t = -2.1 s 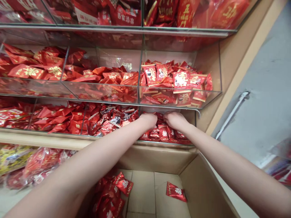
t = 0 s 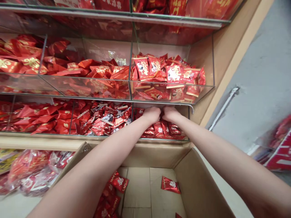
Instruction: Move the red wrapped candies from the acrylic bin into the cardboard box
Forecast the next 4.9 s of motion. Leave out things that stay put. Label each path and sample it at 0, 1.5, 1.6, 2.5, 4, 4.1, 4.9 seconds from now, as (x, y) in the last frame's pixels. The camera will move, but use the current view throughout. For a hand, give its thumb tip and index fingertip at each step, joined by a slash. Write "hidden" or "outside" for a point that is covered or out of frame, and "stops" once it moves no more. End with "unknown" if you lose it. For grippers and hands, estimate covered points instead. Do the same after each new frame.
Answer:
bunch of red wrapped candies: hidden hidden hidden (143, 158) (141, 164) (143, 165) (144, 167)
left hand: (161, 117)/(159, 115) outside (160, 212)/outside (149, 157)/(153, 159) (149, 157)/(153, 162) (150, 159)/(155, 166) (153, 163)/(156, 173)
right hand: (163, 116)/(163, 113) (147, 126)/(150, 120) (150, 125)/(151, 122) (155, 120)/(152, 116) (154, 134)/(152, 134) (158, 120)/(156, 120) (156, 121)/(156, 117)

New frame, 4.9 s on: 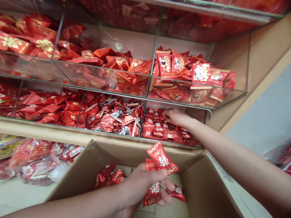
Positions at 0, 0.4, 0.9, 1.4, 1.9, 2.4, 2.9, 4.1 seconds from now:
bunch of red wrapped candies: (159, 171) (160, 174) (160, 174) (158, 174) (158, 173) (152, 155) (152, 160) (155, 167)
red wrapped candy: hidden hidden hidden hidden hidden (169, 164) (177, 116) (178, 117)
left hand: (169, 169)/(171, 179) (171, 172)/(174, 190) (171, 173)/(172, 184) (169, 173)/(171, 185) (169, 174)/(172, 186) (157, 149)/(166, 149) (159, 153)/(166, 156) (164, 162)/(172, 165)
right hand: (166, 121)/(166, 118) (174, 113)/(173, 115) (172, 121)/(172, 121) (177, 116)/(176, 114) (182, 115)/(182, 116) (173, 188)/(164, 184) (179, 121)/(177, 117) (183, 125)/(183, 126)

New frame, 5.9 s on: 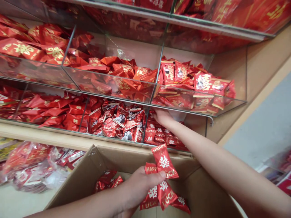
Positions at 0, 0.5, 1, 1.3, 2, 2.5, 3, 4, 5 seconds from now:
bunch of red wrapped candies: (161, 177) (162, 179) (144, 142) (151, 149) (153, 154) (158, 164) (164, 175) (156, 164) (155, 175)
red wrapped candy: hidden hidden (166, 138) (171, 153) (166, 117) hidden hidden hidden hidden
red wrapped candy: hidden hidden hidden hidden hidden hidden hidden (179, 127) (168, 171)
left hand: (169, 172)/(175, 171) (170, 176)/(178, 175) (153, 146)/(159, 144) (157, 151)/(160, 146) (161, 157)/(159, 162) (165, 168)/(163, 174) (171, 178)/(169, 184) (164, 165)/(164, 168) (165, 164)/(168, 163)
right hand: (154, 114)/(152, 111) (151, 116)/(148, 110) (174, 134)/(171, 132) (173, 149)/(174, 152) (167, 116)/(165, 116) (152, 115)/(152, 112) (174, 132)/(180, 134) (184, 125)/(184, 128) (167, 165)/(162, 162)

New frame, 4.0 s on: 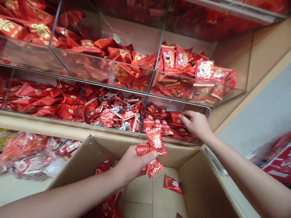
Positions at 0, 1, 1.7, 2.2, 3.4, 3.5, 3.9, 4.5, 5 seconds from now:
bunch of red wrapped candies: (152, 152) (151, 162) (155, 166) (156, 167) (156, 169) (156, 169) (156, 171) (152, 158) (149, 161)
red wrapped candy: (176, 119) (164, 158) (163, 163) (165, 164) (165, 165) (165, 165) (164, 168) (162, 154) (164, 148)
left hand: (160, 153)/(160, 156) (161, 152)/(164, 151) (164, 155)/(165, 157) (164, 157)/(164, 160) (165, 160)/(164, 162) (165, 159)/(164, 161) (165, 161)/(165, 161) (157, 147)/(161, 148) (160, 145)/(161, 149)
right hand: (181, 116)/(181, 119) (163, 152)/(159, 150) (177, 123)/(175, 112) unknown

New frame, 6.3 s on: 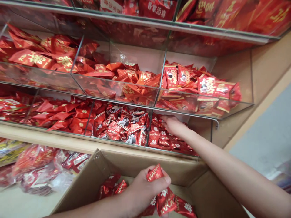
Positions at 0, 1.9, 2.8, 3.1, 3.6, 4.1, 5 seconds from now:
bunch of red wrapped candies: (160, 191) (160, 193) (159, 184) (162, 194) (162, 194) (163, 199) (163, 203)
red wrapped candy: hidden hidden (165, 176) (177, 137) (167, 142) (167, 140) (174, 130)
left hand: (174, 177)/(170, 180) (170, 175)/(170, 180) (167, 164)/(174, 171) (174, 180)/(172, 175) (175, 184)/(171, 178) (177, 191)/(173, 185) (178, 196)/(174, 192)
right hand: (162, 123)/(159, 118) (177, 118)/(174, 118) (166, 185)/(166, 186) (179, 142)/(180, 143) (171, 142)/(172, 143) (171, 140)/(172, 141) (177, 133)/(179, 134)

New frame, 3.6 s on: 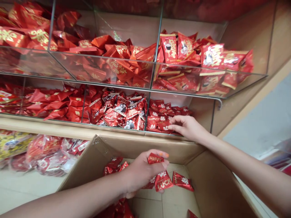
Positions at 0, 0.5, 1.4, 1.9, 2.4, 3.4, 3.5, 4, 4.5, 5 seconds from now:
bunch of red wrapped candies: (159, 172) (160, 176) (160, 180) stops
red wrapped candy: (165, 125) (166, 124) (173, 114) (176, 123) (174, 125) hidden hidden hidden hidden hidden
left hand: (171, 163)/(168, 158) (173, 169)/(170, 164) (174, 173)/(171, 170) (174, 174)/(171, 171) (173, 176)/(171, 173) (174, 180)/(170, 175) (174, 180)/(170, 176) (175, 180)/(171, 177) (175, 183)/(171, 178) (173, 183)/(170, 179)
right hand: (169, 126)/(170, 126) (169, 124)/(170, 125) (175, 116)/(178, 118) (178, 121)/(181, 119) (175, 125)/(174, 123) (172, 122)/(175, 121) (173, 121)/(176, 122) (170, 125)/(172, 118) (179, 118)/(178, 117) (180, 124)/(175, 121)

